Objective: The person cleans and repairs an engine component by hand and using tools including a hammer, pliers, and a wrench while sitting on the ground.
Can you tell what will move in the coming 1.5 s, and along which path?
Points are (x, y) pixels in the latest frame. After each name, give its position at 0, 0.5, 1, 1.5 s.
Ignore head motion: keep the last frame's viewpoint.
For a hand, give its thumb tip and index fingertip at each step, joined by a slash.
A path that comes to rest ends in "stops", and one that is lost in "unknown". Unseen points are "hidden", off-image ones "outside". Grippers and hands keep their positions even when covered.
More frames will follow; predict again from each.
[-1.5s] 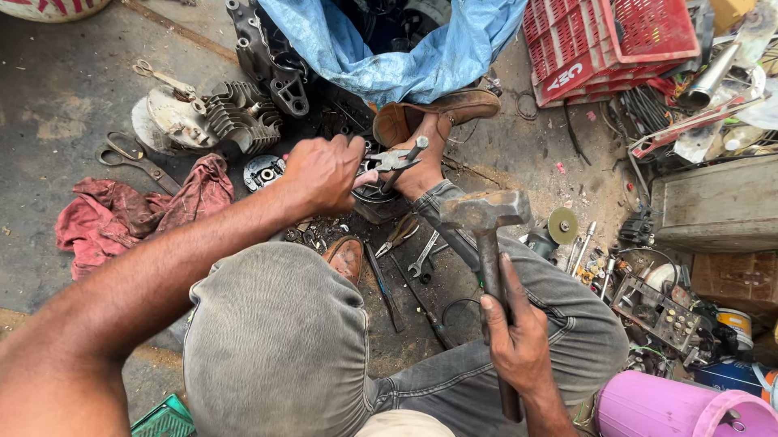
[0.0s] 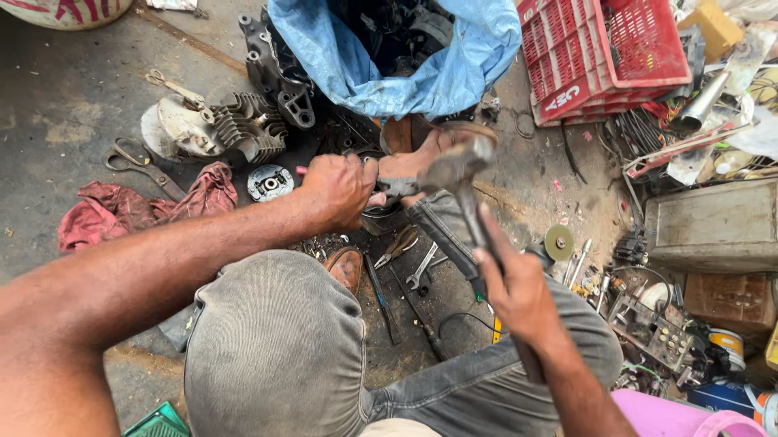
metal hammer with dark handle: (477, 218) (588, 190) (521, 200) (619, 103)
pliers with pink handles: (384, 189) (382, 184) (365, 162) (373, 172)
long steel bolt: hidden (408, 179) (390, 162) (398, 170)
left hand: (356, 211)/(355, 174) (351, 210)/(351, 171) (338, 192)/(329, 158) (342, 203)/(336, 167)
right hand: (479, 251)/(489, 202) (573, 251)/(614, 191) (520, 241)/(540, 188) (595, 164)/(642, 93)

